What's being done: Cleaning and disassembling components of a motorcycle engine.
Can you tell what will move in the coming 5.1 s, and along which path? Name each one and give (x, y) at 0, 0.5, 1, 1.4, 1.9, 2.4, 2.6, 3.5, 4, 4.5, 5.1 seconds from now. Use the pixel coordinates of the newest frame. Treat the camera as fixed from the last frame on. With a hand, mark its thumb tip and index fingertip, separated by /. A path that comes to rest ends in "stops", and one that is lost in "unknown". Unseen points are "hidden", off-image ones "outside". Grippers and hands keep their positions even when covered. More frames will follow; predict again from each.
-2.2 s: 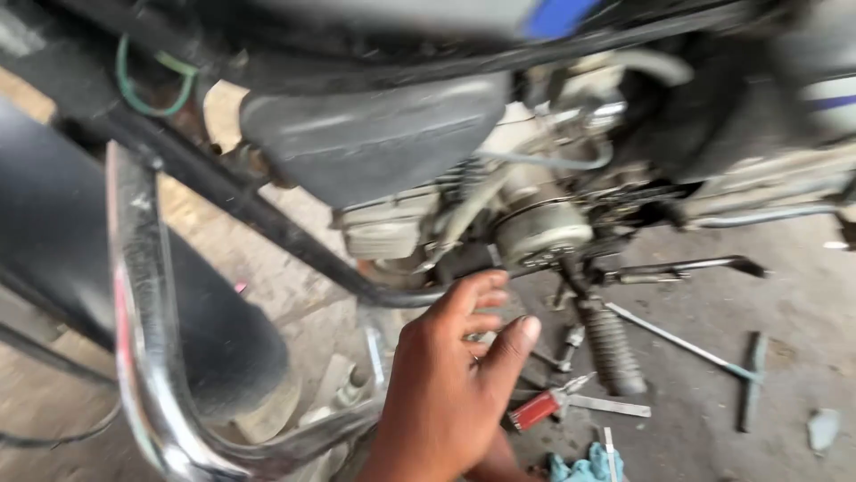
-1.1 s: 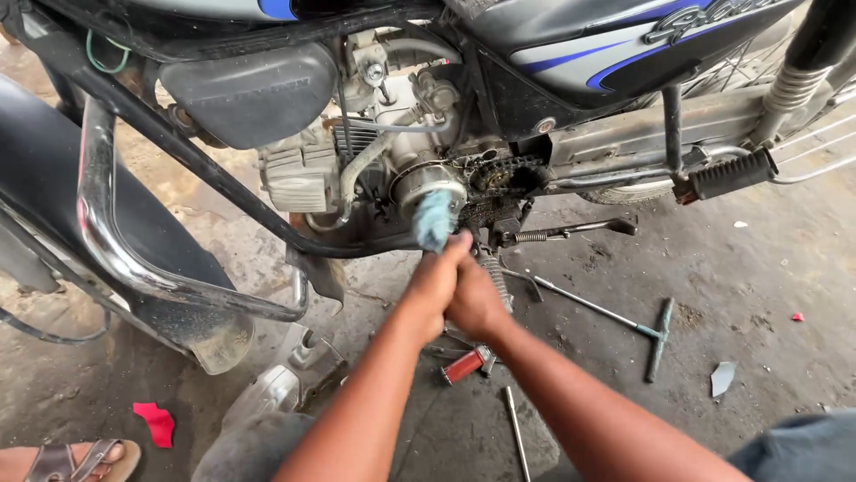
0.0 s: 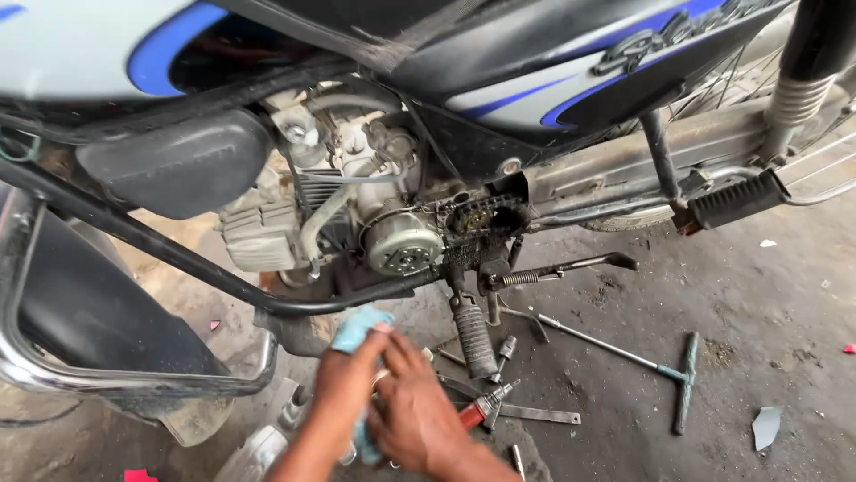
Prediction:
light blue rag: (358, 335) (399, 333) (360, 318) (326, 342) (366, 325) (412, 335) (431, 317) (321, 302) (320, 296) (333, 295) (333, 294)
left hand: (378, 329)/(383, 331) (385, 328)/(434, 343) (363, 315)/(358, 295) (313, 305)/(327, 313) (371, 323)/(374, 310) (390, 346)/(434, 362) (396, 341)/(427, 329) (330, 316)/(320, 295) (344, 302)/(318, 287) (342, 297)/(338, 278) (346, 295)/(338, 278)
right hand: (370, 404)/(367, 352) (407, 310)/(399, 318) (403, 325)/(371, 360) (378, 335)/(339, 356) (364, 390)/(362, 352) (408, 326)/(396, 317) (418, 333)/(416, 322) (481, 423)/(492, 412) (530, 411)/(532, 413) (512, 441)/(520, 442) (494, 442)/(508, 441)

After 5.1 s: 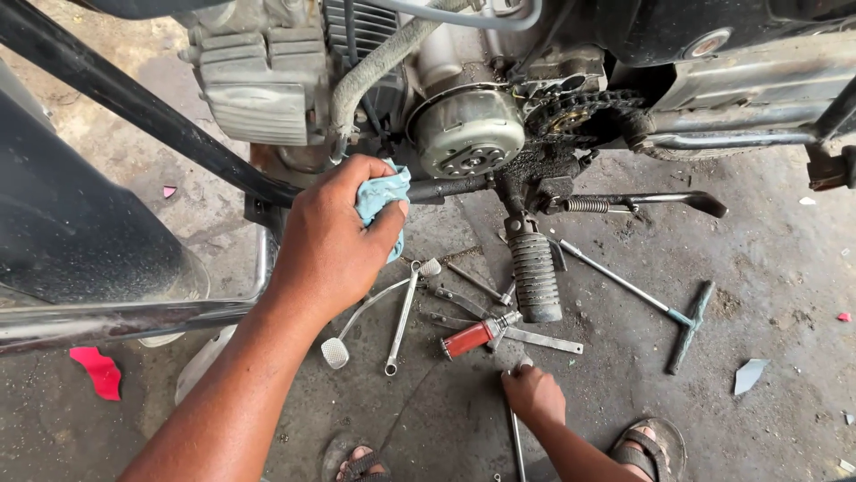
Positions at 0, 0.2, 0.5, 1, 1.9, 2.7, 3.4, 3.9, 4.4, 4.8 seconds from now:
light blue rag: (383, 198) (388, 201) (372, 212) (375, 224) (364, 231) (410, 455) (417, 399) (431, 335) (440, 300) (533, 307)
T-handle socket wrench: (637, 292) (637, 292) (637, 292) (637, 292) (637, 292) (637, 292) (637, 292) (620, 281) (631, 294) (714, 329)
Y-shaped metal flywheel holder: (519, 335) (519, 335) (519, 335) (519, 335) (462, 323) (600, 475) (488, 420) stops
left hand: (403, 203)/(390, 174) (406, 205)/(392, 187) (376, 215)/(384, 182) (388, 228)/(380, 206) (391, 235)/(374, 213) (510, 446)/(474, 410) (461, 388)/(447, 374) (429, 347)/(438, 320) (429, 306)/(432, 283) (596, 282)/(547, 283)
right hand: (505, 374)/(516, 373) (502, 330)/(513, 317) (519, 306)/(533, 284) (398, 323)/(401, 308) (466, 321)/(470, 308) (547, 363)/(554, 342) (482, 407)/(482, 401) (646, 292)/(647, 278) (656, 312)/(652, 310) (740, 344)/(719, 363)

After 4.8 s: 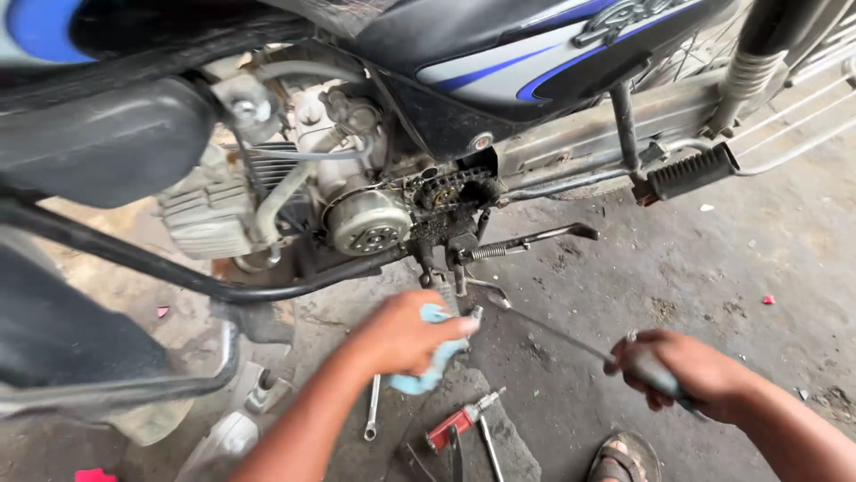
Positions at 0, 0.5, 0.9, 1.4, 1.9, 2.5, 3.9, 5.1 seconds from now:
light blue rag: (428, 355) (547, 348) (565, 342) (539, 339) (560, 376) (591, 427) hidden (541, 423)
T-handle socket wrench: (588, 349) (534, 348) (546, 337) (517, 335) (538, 351) (534, 365) (495, 359) (486, 335)
left hand: (467, 327)/(441, 334) (539, 306)/(539, 312) (540, 292)/(537, 299) (518, 300)/(513, 302) (583, 374)/(559, 390) (566, 342)/(573, 366) (531, 385)/(507, 400) (523, 363)/(529, 377)
right hand: (616, 358)/(608, 379) (642, 359)/(556, 370) (670, 328)/(653, 315) (644, 325)/(630, 335) (631, 333)/(624, 364) (597, 380)/(571, 410) (572, 364)/(563, 385) (646, 299)/(561, 369)

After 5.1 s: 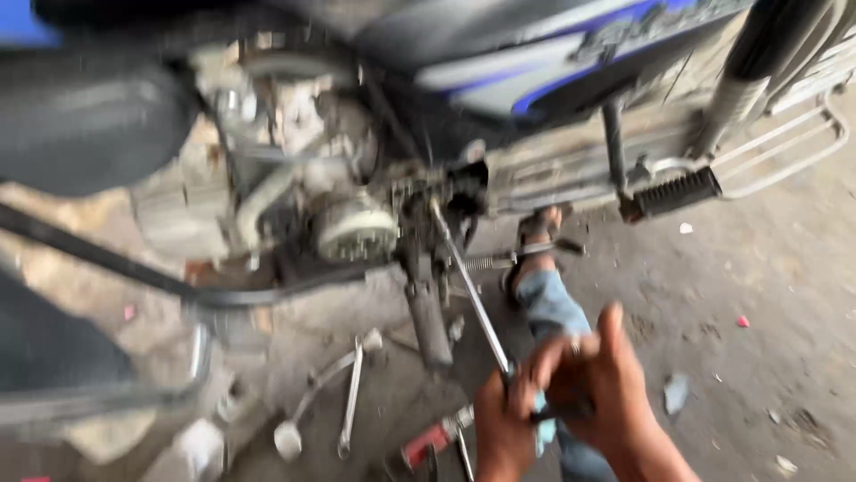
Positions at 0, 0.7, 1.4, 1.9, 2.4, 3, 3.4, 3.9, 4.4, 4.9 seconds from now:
light blue rag: (542, 422) (575, 402) (565, 398) (565, 405) (587, 392) (464, 445) (548, 380) stops
T-handle socket wrench: (492, 335) (511, 345) (509, 329) (503, 328) (504, 333) (520, 330) (514, 319) stops
left hand: (524, 362)/(529, 376) (549, 359)/(554, 380) (553, 354)/(550, 376) (541, 345)/(548, 367) (535, 342)/(545, 365) (501, 371)/(465, 399) (530, 314)/(535, 317) (527, 307)/(533, 313) (526, 307)/(532, 310) (526, 305)/(534, 305)
right hand: (651, 301)/(566, 369) (580, 454)/(590, 414) (594, 410)/(586, 389) (642, 370)/(615, 370) outside (554, 436)/(558, 396) (578, 456)/(577, 434) (560, 447)/(547, 428) outside/(553, 413) (565, 475)/(572, 425)

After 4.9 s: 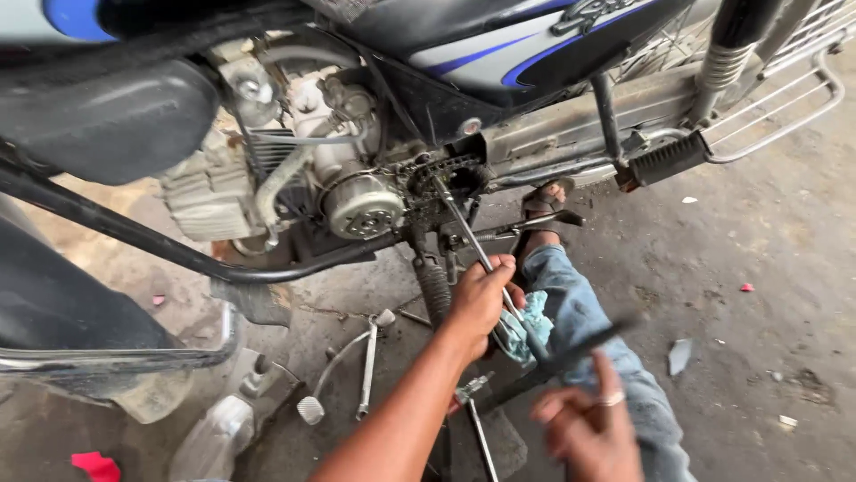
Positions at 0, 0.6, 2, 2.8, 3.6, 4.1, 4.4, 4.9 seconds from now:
light blue rag: (526, 327) (489, 377) (451, 415) (503, 336) (507, 332) (508, 321) (509, 316) (502, 312)
T-handle socket wrench: (499, 281) (468, 321) (449, 347) (487, 292) (491, 292) (493, 290) (489, 283) (483, 285)
left hand: (509, 260)/(517, 261) (484, 309)/(492, 313) (465, 341)/(468, 350) (495, 275)/(502, 283) (497, 270)/(508, 283) (498, 260)/(512, 265) (491, 258)/(503, 261) (483, 254)/(495, 256)
right hand: (548, 412)/(555, 371) (633, 354)/(606, 351) (531, 317)/(526, 324) (543, 374)/(512, 405) (533, 372)/(528, 383) (555, 377)/(527, 391) (500, 423)/(499, 394) (513, 422)/(515, 366)

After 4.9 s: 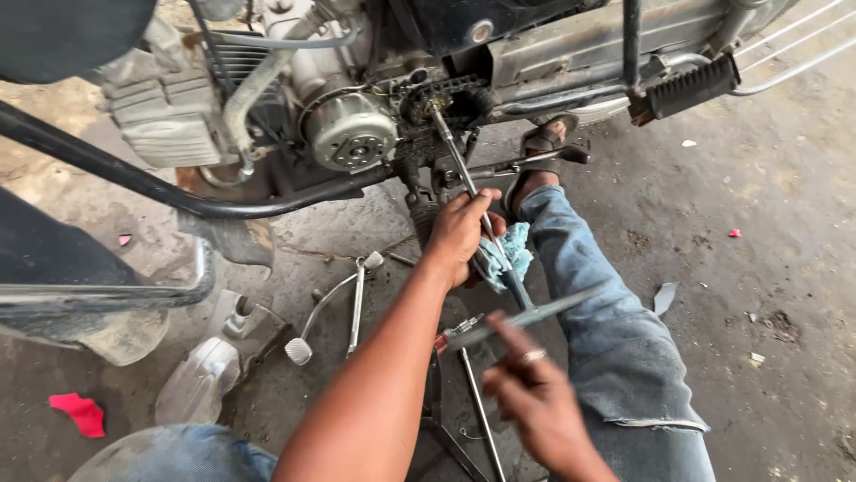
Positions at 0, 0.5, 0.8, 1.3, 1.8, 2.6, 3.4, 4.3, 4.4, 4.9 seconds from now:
light blue rag: (506, 254) (506, 253) (503, 250) (504, 264) (415, 401) (371, 397) (278, 410) (301, 349) (306, 341) (316, 304)
T-handle socket wrench: (488, 224) (486, 216) (485, 219) (485, 232) (439, 321) (407, 344) (339, 380) (352, 328) stops
left hand: (488, 191)/(501, 195) (486, 189)/(499, 192) (488, 186)/(499, 195) (484, 194)/(502, 204) (453, 321)/(441, 344) (424, 342)/(416, 352) (333, 376)/(329, 384) (342, 292)/(332, 257) (347, 294)/(341, 260) (352, 294)/(349, 260)
right hand: (515, 365)/(520, 309) (523, 356)/(558, 301) (484, 384)/(491, 339) (607, 340)/(601, 321) (489, 189)/(484, 202) (485, 246)/(488, 261) (482, 280)/(487, 283) (425, 111)/(451, 110) (426, 108)/(451, 105) (426, 108)/(443, 113)

